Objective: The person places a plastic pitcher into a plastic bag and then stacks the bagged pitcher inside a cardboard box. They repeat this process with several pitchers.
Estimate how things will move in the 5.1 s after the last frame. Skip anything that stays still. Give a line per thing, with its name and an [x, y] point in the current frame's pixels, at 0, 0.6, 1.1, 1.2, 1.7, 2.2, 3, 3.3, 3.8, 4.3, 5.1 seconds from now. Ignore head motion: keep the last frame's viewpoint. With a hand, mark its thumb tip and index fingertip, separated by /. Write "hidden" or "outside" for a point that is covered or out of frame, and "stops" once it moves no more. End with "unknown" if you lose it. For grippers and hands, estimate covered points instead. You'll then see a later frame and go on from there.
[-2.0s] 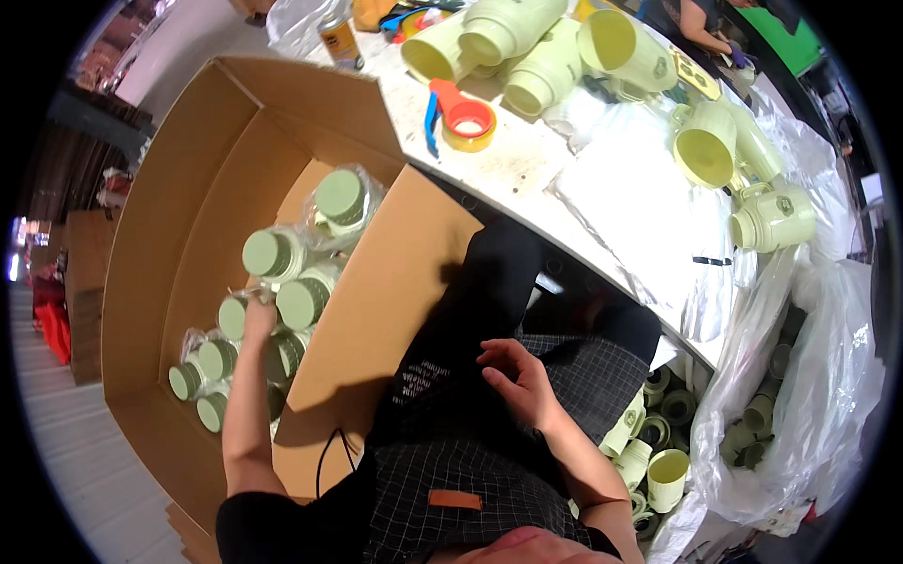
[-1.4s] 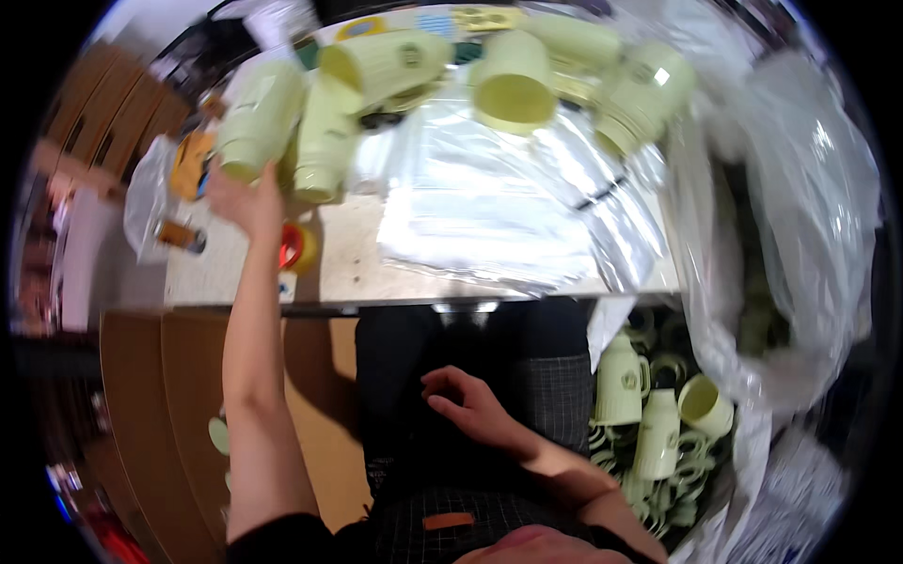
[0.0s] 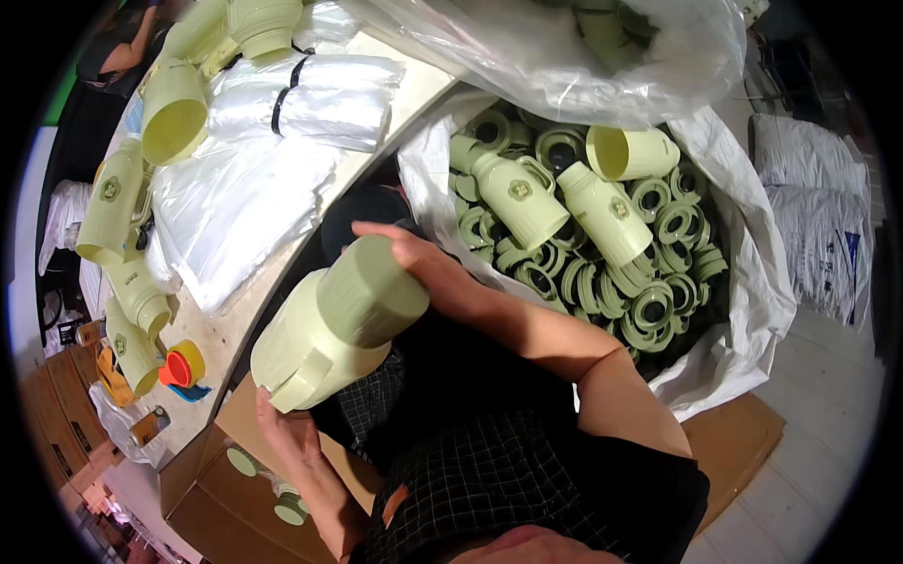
pale green pitcher body: [313, 345] [314, 375] [343, 336] [344, 339] [365, 351] [347, 395] [342, 401] [323, 399] [334, 363] [341, 352] [331, 367]
green cup-shaped cap: [372, 290] [396, 412] [390, 414] [390, 419] [365, 431] hidden hidden hidden [336, 418] hidden hidden
green ring base: hidden hidden [504, 241] [495, 239] [439, 265] [363, 340] [345, 349] [356, 318] [357, 293] [346, 285] [296, 309]
clear plastic bag: hidden hidden hidden hidden hidden hidden hidden hidden [243, 189] [303, 219] [343, 316]
left hand: [262, 389]/[269, 369] [261, 397]/[247, 376] [306, 396]/[293, 368] [302, 397]/[295, 367] [326, 399]/[323, 373] [344, 401]/[342, 373] [381, 416]/[337, 378] [314, 388]/[313, 371] [222, 147]/[209, 141] [284, 247]/[278, 244] [360, 417]/[319, 410]
right hand: [400, 258]/[364, 224] [499, 265]/[500, 251] [518, 261]/[518, 231] [517, 231]/[515, 204] [453, 309]/[443, 253] [425, 389]/[381, 325] [372, 365]/[355, 314] [360, 285]/[347, 243] [339, 280]/[327, 261] [338, 211]/[339, 199] [413, 379]/[395, 356]

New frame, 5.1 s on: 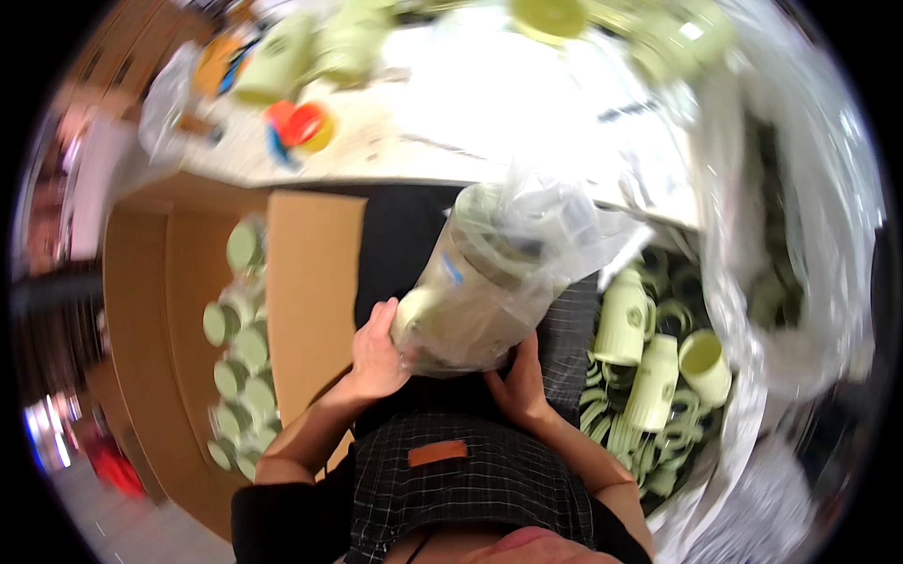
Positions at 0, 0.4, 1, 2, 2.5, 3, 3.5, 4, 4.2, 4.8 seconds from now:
pale green pitcher body: [473, 289] [182, 327] hidden hidden hidden hidden hidden hidden hidden hidden
pale green pitcher body: [622, 319] [622, 319] [622, 319] [468, 319] [416, 242] [426, 260] [502, 280] [497, 309] [503, 316] [517, 331]
green cup-shaped cap: hidden [231, 379] [229, 462] hidden hidden hidden hidden hidden hidden hidden
green cup-shaped cap: [637, 269] [637, 269] [637, 269] [637, 269] [626, 279] [574, 324] [552, 384] [454, 354] [449, 360] [438, 354]
green ring base: [508, 228] [136, 280] hidden hidden hidden hidden hidden hidden hidden hidden
green ring base: hidden hidden hidden hidden hidden hidden hidden [615, 325] [597, 276] [591, 312]
clear plastic bag: [508, 268] [178, 324] hidden hidden hidden hidden hidden hidden hidden hidden
left hand: [423, 339]/[408, 299] [219, 387]/[209, 373] [239, 417]/[242, 426] [499, 267]/[501, 248] [360, 207]/[386, 201] [341, 208]/[361, 202] [554, 300]/[539, 191] [475, 297]/[478, 272] [473, 315]/[486, 293] [474, 338]/[486, 311]
right hand: [487, 357]/[498, 331] [314, 433]/[265, 392] [658, 325]/[667, 317] [648, 274]/[648, 267] [653, 294]/[639, 276] [582, 348]/[615, 308] [575, 345]/[579, 336] [617, 338]/[629, 326] [599, 333]/[619, 282] [573, 380]/[588, 310]

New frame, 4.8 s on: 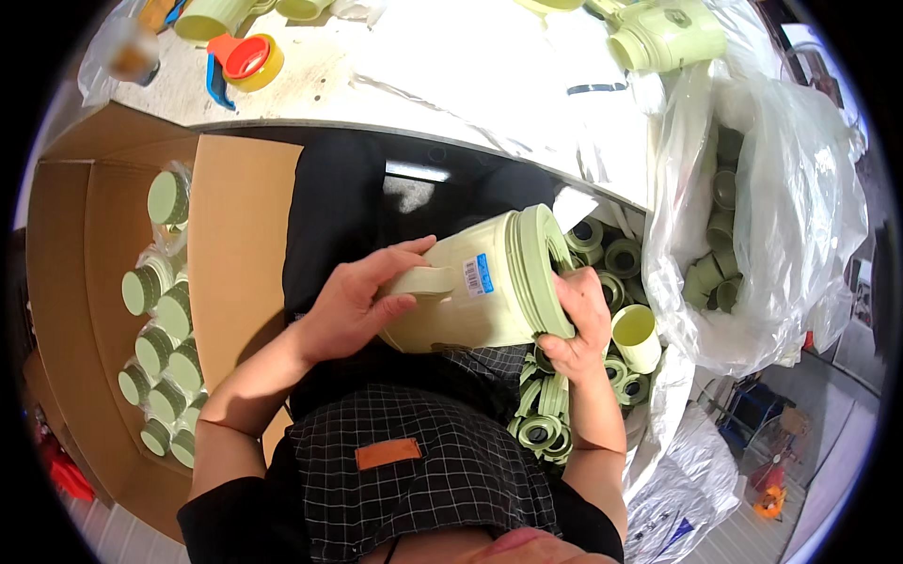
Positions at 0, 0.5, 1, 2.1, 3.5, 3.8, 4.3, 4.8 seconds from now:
pale green pitcher body: [454, 289] [460, 281] [463, 289] [446, 278] [446, 278] [446, 278] [446, 278] [190, 228]
green cup-shaped cap: [378, 317] [364, 311] hidden hidden hidden hidden [377, 315] [279, 329]
green ring base: [543, 272] [543, 252] [528, 248] [545, 237] [545, 237] [545, 237] [545, 237] [92, 162]
clear plastic bag: hidden hidden hidden [488, 79] [512, 86] [551, 146] [541, 202] [157, 235]
left hand: [417, 299]/[429, 269] [439, 339]/[442, 286] [419, 305]/[422, 254] [527, 96]/[534, 75] [529, 66]/[529, 79] [544, 142]/[538, 159] [480, 228]/[490, 174] [197, 336]/[181, 323]
right hand: [529, 344]/[543, 271] [533, 287]/[542, 238] [524, 273]/[530, 227] [555, 174]/[586, 145] [547, 151]/[551, 142] [544, 179]/[545, 167] [547, 277]/[556, 256] [301, 369]/[262, 289]

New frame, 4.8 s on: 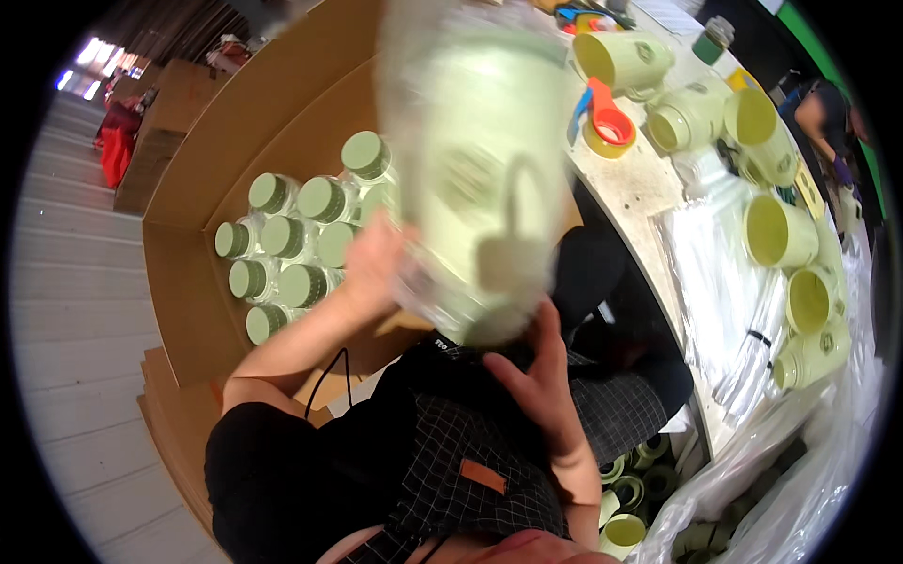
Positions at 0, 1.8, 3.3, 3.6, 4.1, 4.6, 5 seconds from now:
pale green pitcher body: [779, 233] [652, 305] [627, 400] [624, 373] [617, 412] [604, 411] [597, 403]
green cup-shaped cap: hidden [732, 501] hidden hidden [554, 391] hidden hidden
green ring base: hidden hidden [608, 460] [640, 472] [674, 459] [660, 449] [659, 439]
left hand: [413, 246]/[413, 223] [626, 245]/[629, 243] [601, 371]/[608, 336] [614, 349]/[613, 320] [599, 379]/[623, 367] [593, 390]/[618, 374] [580, 389]/[617, 360]
right hand: [483, 360]/[521, 288] [726, 506]/[720, 516] [590, 461]/[601, 455] [636, 482]/[646, 471] [663, 468]/[680, 454] [613, 484]/[651, 449] [631, 454]/[669, 425]

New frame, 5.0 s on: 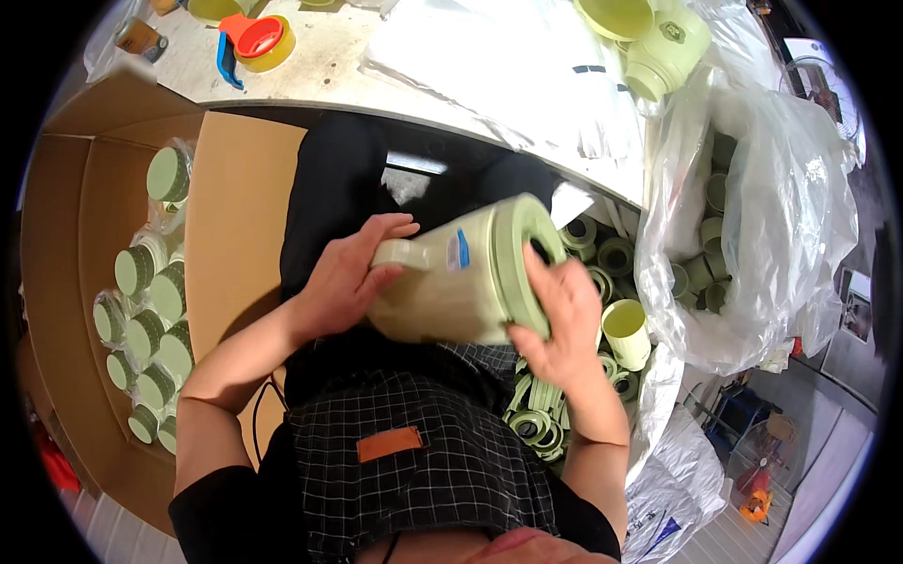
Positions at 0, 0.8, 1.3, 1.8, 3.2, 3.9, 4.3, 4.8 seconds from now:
pale green pitcher body: [444, 278] [467, 271] [470, 263] [470, 260] [471, 251] stops
green cup-shaped cap: hidden hidden hidden [420, 259] hidden [428, 242] [415, 257] [402, 275]
green ring base: [528, 268] [547, 252] [549, 235] [573, 236] [573, 222] stops
clear plastic bag: hidden hidden hidden [502, 33] [502, 33] [502, 33] [505, 36] [585, 138]
tied bundle of plastic bags: [600, 90] [600, 90] [600, 90] [600, 90] [572, 82] [585, 88] stops
left hand: [411, 283]/[420, 226] [446, 263]/[444, 218] [450, 308]/[452, 259] [503, 87]/[508, 68] [532, 138]/[532, 119] [514, 72]/[503, 71] [518, 55]/[505, 54] [547, 121]/[534, 147]
right hand: [512, 305]/[532, 240] [527, 295]/[537, 240] [539, 257]/[544, 223] [543, 252]/[548, 212] [586, 131]/[614, 127] [552, 195]/[533, 163] [537, 147]/[522, 140] [537, 160]/[541, 146]

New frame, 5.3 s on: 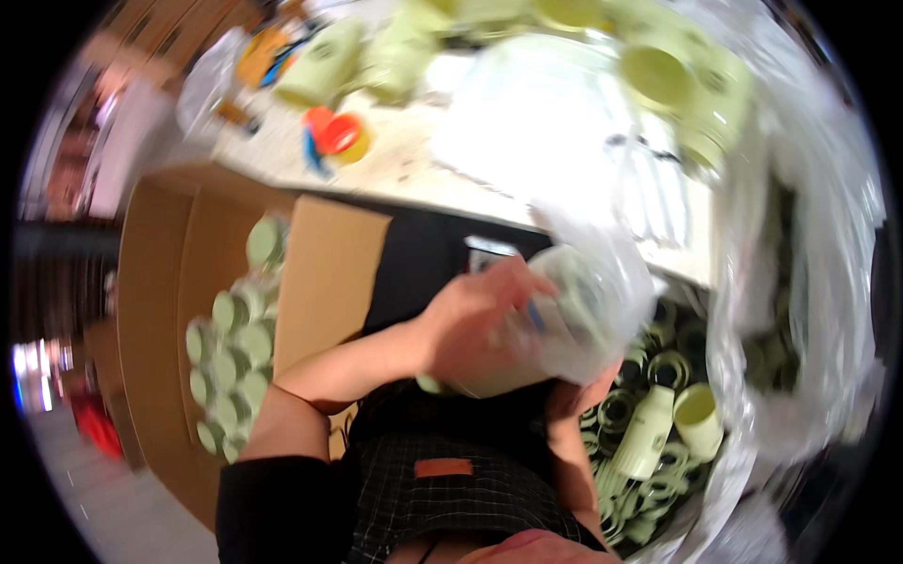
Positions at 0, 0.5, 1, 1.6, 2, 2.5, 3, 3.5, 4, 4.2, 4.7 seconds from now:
pale green pitcher body: [515, 338] [261, 267] hidden hidden hidden hidden hidden hidden hidden hidden hidden
pale green pitcher body: [657, 73] [657, 73] [668, 66] [679, 58] [558, 365] [536, 351] [487, 307] [486, 300] [547, 328] [493, 303] [537, 356]
green cup-shaped cap: [432, 381] [331, 380] [200, 283] hidden hidden hidden hidden hidden hidden hidden hidden
green cup-shaped cap: hidden hidden hidden hidden hidden hidden [603, 362] [573, 355] [523, 412] [482, 402] [452, 390]
green ring base: [581, 303] [168, 196] hidden hidden hidden hidden hidden hidden hidden hidden hidden
clear plastic bag: [578, 296] [235, 270] hidden hidden hidden hidden hidden hidden hidden hidden hidden
left hand: [524, 333]/[540, 281] [270, 351]/[253, 330] [219, 313]/[223, 313] [258, 267]/[254, 255] [517, 301]/[534, 263] [530, 292]/[513, 296] [406, 260]/[425, 253] [347, 252]/[371, 220] [525, 328]/[519, 240] [437, 317]/[432, 277] [473, 338]/[489, 312]
right hand: [584, 361]/[588, 340] [354, 400]/[332, 337] [457, 342]/[453, 314] [678, 57]/[673, 64] [615, 278]/[611, 278] [777, 292]/[786, 293] [628, 367]/[643, 348] [578, 368]/[605, 333] [608, 395]/[620, 384] [604, 392]/[610, 386] [606, 406]/[617, 399]

